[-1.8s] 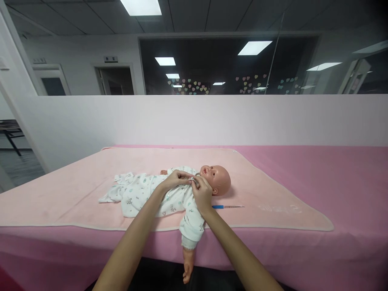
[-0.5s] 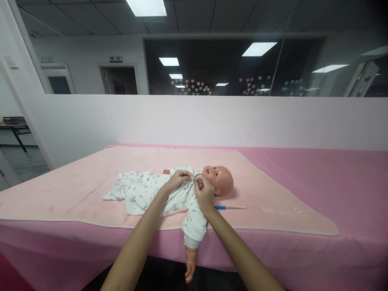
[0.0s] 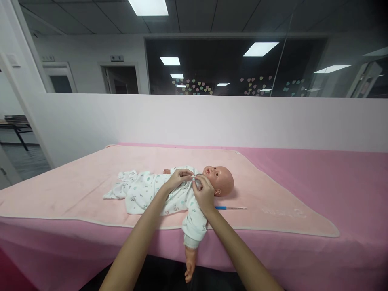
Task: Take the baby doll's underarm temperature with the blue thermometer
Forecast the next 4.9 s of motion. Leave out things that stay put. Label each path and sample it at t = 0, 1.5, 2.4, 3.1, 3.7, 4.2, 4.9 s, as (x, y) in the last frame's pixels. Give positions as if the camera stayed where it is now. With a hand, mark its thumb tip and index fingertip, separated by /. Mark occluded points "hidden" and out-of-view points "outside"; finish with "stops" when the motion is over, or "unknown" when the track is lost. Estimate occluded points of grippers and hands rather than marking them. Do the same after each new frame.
left hand: (193, 178)/(195, 177) (180, 192)/(184, 186) (180, 190)/(183, 188) stops
right hand: (196, 181)/(194, 178) (185, 187)/(183, 188) stops

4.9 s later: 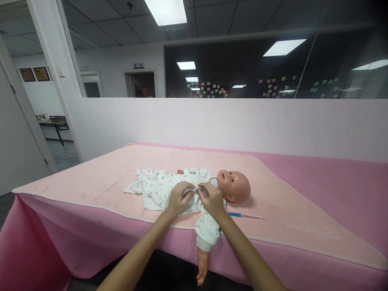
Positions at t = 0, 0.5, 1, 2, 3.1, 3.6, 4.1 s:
left hand: (192, 191)/(195, 191) (194, 191)/(196, 191) (192, 188)/(194, 190) (193, 188)/(195, 191) (181, 186)/(185, 184) (178, 195)/(183, 190) (176, 188)/(181, 185)
right hand: (200, 189)/(198, 188) (201, 189)/(198, 189) (199, 190)/(199, 189) (197, 192)/(196, 190) (193, 195)/(190, 194) (184, 195)/(183, 196) (184, 193)/(181, 191)

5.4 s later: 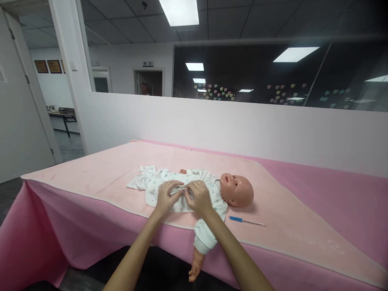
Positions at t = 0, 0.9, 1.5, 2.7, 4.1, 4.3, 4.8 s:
blue-capped thermometer: (247, 221) (247, 221) (247, 221) (247, 221) (250, 217) (253, 223) (237, 205)
right hand: (187, 191)/(187, 192) (188, 188)/(186, 189) (191, 189)/(187, 191) (196, 188)/(192, 187) (248, 212)/(256, 226) (248, 220)/(251, 232) (237, 184)/(244, 196)

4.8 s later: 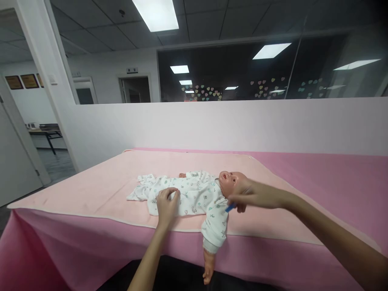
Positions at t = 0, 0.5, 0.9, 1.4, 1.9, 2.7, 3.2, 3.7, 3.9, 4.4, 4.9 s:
blue-capped thermometer: (238, 202) (246, 173) (243, 202) (260, 169) (253, 179) (241, 194) (302, 152) (254, 183) (245, 183) (248, 210) (244, 210)
right hand: (235, 182)/(242, 192) (232, 176)/(233, 190) (242, 179)/(250, 190) (239, 180)/(247, 197) unknown

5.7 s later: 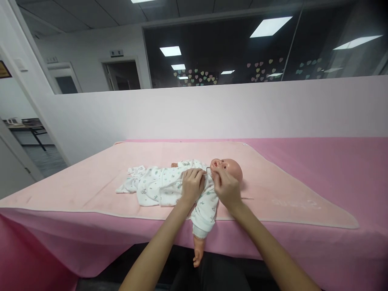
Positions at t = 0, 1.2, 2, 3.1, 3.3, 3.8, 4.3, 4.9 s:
left hand: (204, 176)/(206, 175) (199, 175)/(201, 172) (199, 176)/(200, 175) (187, 179)/(191, 177) (188, 180)/(191, 178) (189, 180)/(189, 180) (188, 179)/(190, 179) (187, 177)/(190, 180)
right hand: (219, 175)/(214, 172) (205, 174)/(199, 169) (206, 174)/(201, 170) (208, 173)/(206, 170) (208, 173)/(205, 169) (198, 182)/(192, 176) (194, 180)/(191, 179) (193, 181)/(192, 180)

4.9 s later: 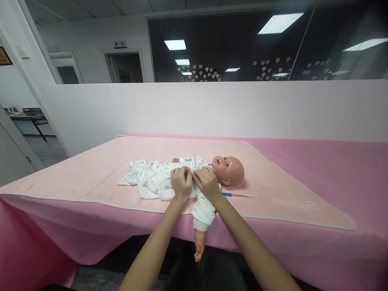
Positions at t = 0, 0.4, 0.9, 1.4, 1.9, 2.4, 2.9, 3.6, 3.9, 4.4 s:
left hand: (188, 172)/(191, 175) (189, 171)/(191, 176) (188, 171)/(192, 174) (189, 170)/(192, 175) (188, 171)/(195, 174) (187, 170)/(193, 170) (178, 172)/(181, 169) (174, 179)/(176, 179) (173, 178)/(176, 178) (177, 179)/(180, 176)

